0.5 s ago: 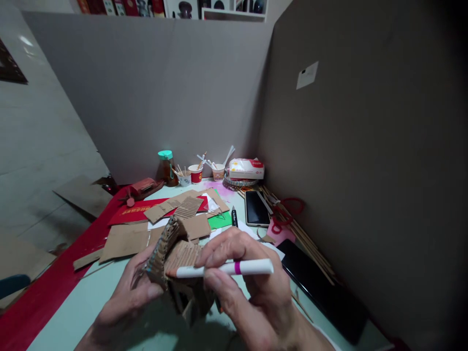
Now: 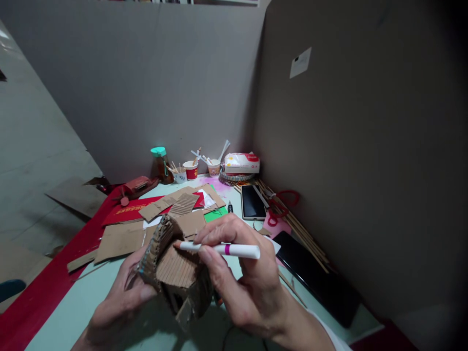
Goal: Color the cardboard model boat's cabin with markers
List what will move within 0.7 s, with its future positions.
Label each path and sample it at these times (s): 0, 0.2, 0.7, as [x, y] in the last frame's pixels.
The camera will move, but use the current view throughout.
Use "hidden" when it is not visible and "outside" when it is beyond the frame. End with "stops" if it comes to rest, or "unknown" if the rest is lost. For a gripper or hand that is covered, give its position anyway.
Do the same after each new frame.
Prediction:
white marker with magenta band: [218, 249] [215, 258] [213, 250]

